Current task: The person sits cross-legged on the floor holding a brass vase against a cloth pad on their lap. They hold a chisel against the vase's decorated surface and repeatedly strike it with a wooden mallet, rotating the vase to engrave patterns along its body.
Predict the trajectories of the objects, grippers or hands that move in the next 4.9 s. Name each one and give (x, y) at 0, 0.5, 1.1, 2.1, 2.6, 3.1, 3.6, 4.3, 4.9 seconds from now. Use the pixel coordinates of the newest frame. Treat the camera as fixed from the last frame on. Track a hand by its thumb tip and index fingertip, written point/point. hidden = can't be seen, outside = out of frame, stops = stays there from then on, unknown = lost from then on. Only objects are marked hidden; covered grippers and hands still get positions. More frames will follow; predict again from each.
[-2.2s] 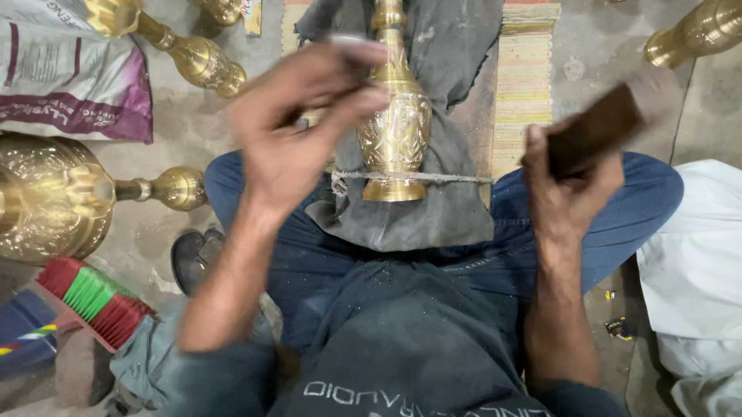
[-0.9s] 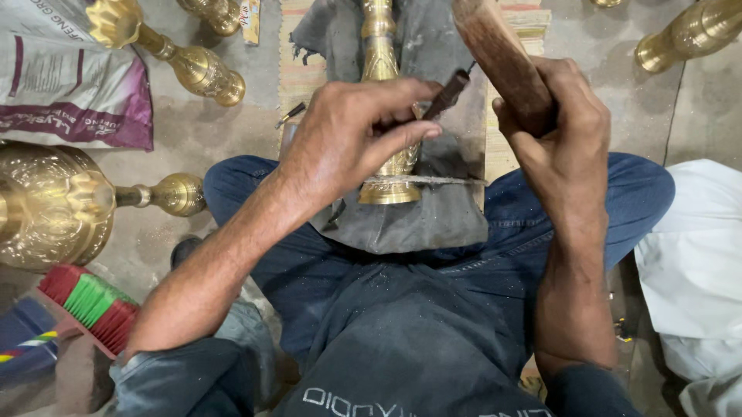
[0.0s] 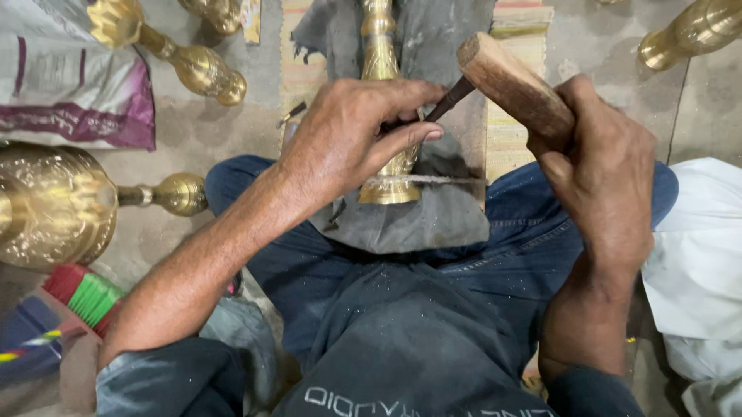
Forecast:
wooden block mallet: (522, 95) (529, 98) (622, 68) (518, 100) (520, 95) (538, 92) (585, 72) (601, 70) (556, 70)
right hand: (541, 121)/(560, 111) (536, 119)/(565, 98) (548, 108)/(586, 80) (545, 128)/(561, 111) (544, 116)/(570, 103) (536, 119)/(559, 98) (541, 112)/(566, 96) (546, 110)/(575, 89) (536, 102)/(566, 81)

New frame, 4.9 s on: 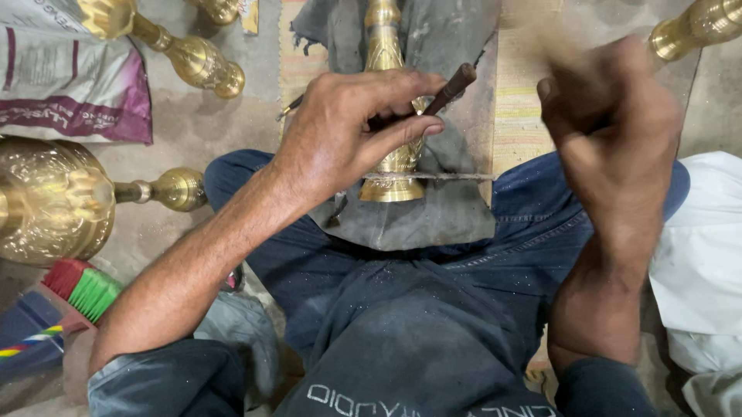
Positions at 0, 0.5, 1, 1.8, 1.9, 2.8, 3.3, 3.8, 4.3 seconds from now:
dark metal chisel: (448, 91) (449, 90) (448, 90) (448, 88) (444, 91) (421, 82) (416, 74) stops
wooden block mallet: (568, 60) (594, 59) (605, 52) (588, 57) (532, 73) (477, 80) (570, 8) (567, 11) (495, 30)
left hand: (433, 131)/(436, 87) (434, 132)/(439, 85) (435, 132)/(438, 89) (432, 131)/(436, 85) (433, 129)/(437, 85) (418, 117)/(414, 68) (415, 116)/(410, 74) (417, 113)/(408, 74) (415, 113)/(405, 76)
right hand: (546, 94)/(579, 72) (567, 95)/(590, 81) (544, 103)/(569, 87) (540, 105)/(566, 81) (544, 97)/(570, 77) (506, 112)/(520, 80) (552, 50)/(589, 20) (557, 64)/(579, 29) (559, 51)/(570, 26)

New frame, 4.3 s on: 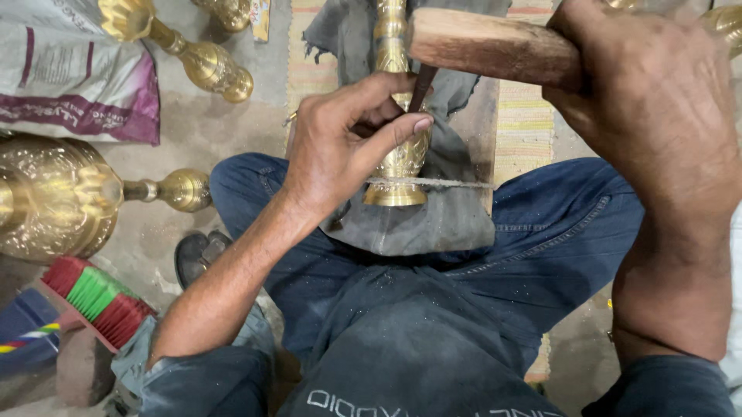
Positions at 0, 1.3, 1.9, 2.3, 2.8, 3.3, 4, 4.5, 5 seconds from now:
dark metal chisel: (421, 89) (411, 85) (405, 82) (398, 83) (391, 86) (379, 96) (304, 129) (358, 115) (385, 113)
wooden block mallet: (501, 49) (488, 34) (572, 18) (509, 12) (467, 19) (461, 23) (453, 21) (422, 71) (431, 33)
left hand: (423, 124)/(414, 89) (418, 118)/(409, 83) (412, 120)/(398, 84) (408, 118)/(393, 82) (404, 120)/(387, 84) (397, 123)/(376, 88) (334, 129)/(313, 117) (385, 132)/(364, 114) (401, 131)/(378, 104)
right hand: (561, 71)/(572, 48) (546, 57)/(569, 48) (545, 55)/(557, 29) (543, 43)/(560, 27) (543, 27)/(567, 25) (534, 31)/(550, 26) (463, 81)/(481, 15) (409, 129)/(418, 55) (517, 50)/(525, 7)

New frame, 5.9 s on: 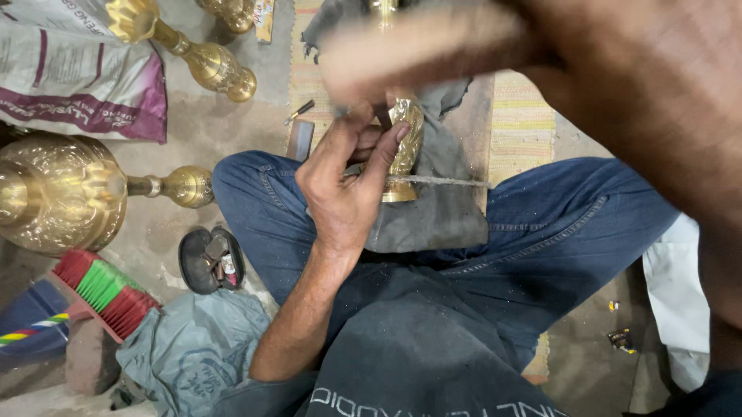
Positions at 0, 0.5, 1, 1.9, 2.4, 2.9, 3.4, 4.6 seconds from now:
wooden block mallet: (429, 52) (481, 19) (431, 65) (434, 32) (433, 63) (440, 47) (447, 28) (494, 37)
left hand: (397, 131)/(372, 107) (396, 128)/(373, 99) (396, 133)/(374, 109) (391, 131)/(367, 104) (394, 133)/(369, 111) (393, 135)/(371, 110) (393, 132)/(370, 105) (406, 137)/(389, 100)
right hand: (500, 52)/(519, 18) (507, 50)/(522, 10) (508, 56)/(522, 26) (506, 69)/(528, 30) (516, 59)/(525, 35) unknown

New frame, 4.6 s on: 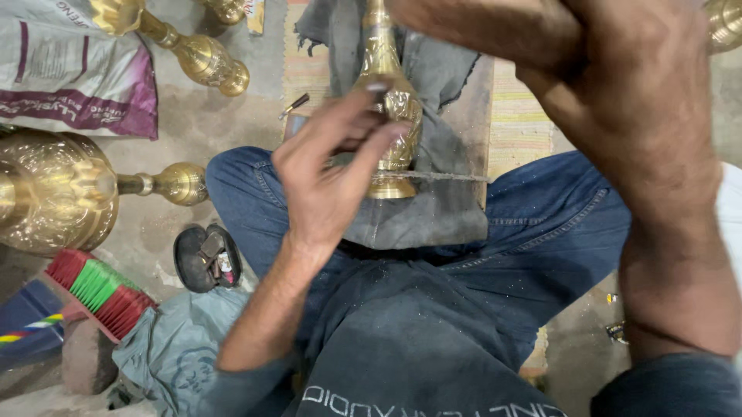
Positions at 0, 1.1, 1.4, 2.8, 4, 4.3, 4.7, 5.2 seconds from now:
dark metal chisel: (379, 102) (422, 112) (408, 108) (358, 121) hidden hidden hidden hidden
wooden block mallet: (493, 25) (501, 77) (494, 71) (387, 56) (341, 115) (365, 114) (323, 110) (351, 133)
left hand: (403, 130)/(385, 92) (424, 141)/(415, 105) (407, 131)/(393, 97) (379, 133)/(359, 122) (376, 147)/(355, 146) (378, 149)/(361, 150) (381, 151)/(359, 147) (381, 160)/(363, 153)
right hand: (526, 60)/(545, 12) (549, 81)/(569, 75) (536, 88)/(559, 65) (468, 33)/(469, 1) (396, 54)/(364, 27) (495, 57)/(461, 15) (450, 62)/(436, 17) (452, 94)/(427, 48)

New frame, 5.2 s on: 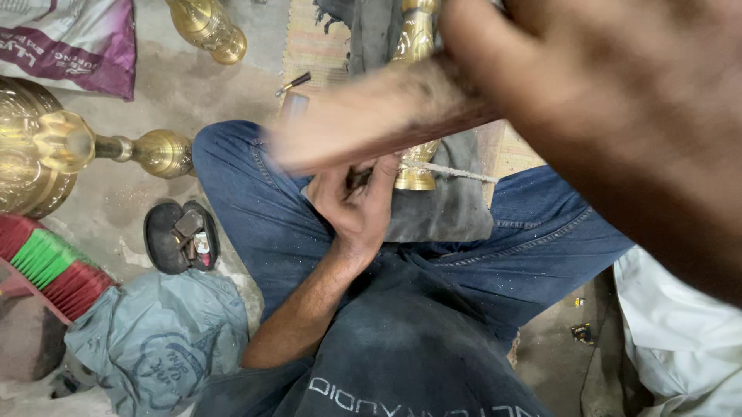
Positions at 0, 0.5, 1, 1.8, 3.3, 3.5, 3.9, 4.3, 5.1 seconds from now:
dark metal chisel: hidden hidden (386, 118) (394, 112) (372, 103) (384, 98) (416, 113) (415, 104) (416, 115)
wooden block mallet: (388, 114) (417, 109) (441, 58) (461, 55) (468, 46) (457, 55) (484, 54) (658, 32) (504, 73)
engraved brass vase: (417, 141) (417, 141) (417, 141) (417, 141) (412, 98) stops
left hand: (392, 149)/(374, 140) (385, 146)/(366, 139) (403, 131)/(387, 117) (405, 129)/(388, 100) (372, 117)/(363, 96) (383, 120)/(376, 91) (422, 141)/(411, 103) (421, 134)/(410, 94) (418, 135)/(415, 95)
right hand: (503, 85)/(489, 33) (520, 74)/(541, 38) (534, 44)/(532, 26) (537, 55)/(543, 15) (428, 117)/(454, 28) (438, 113)/(459, 39) (503, 96)/(527, 43) (552, 75)/(581, 36) (584, 87)/(594, 67)

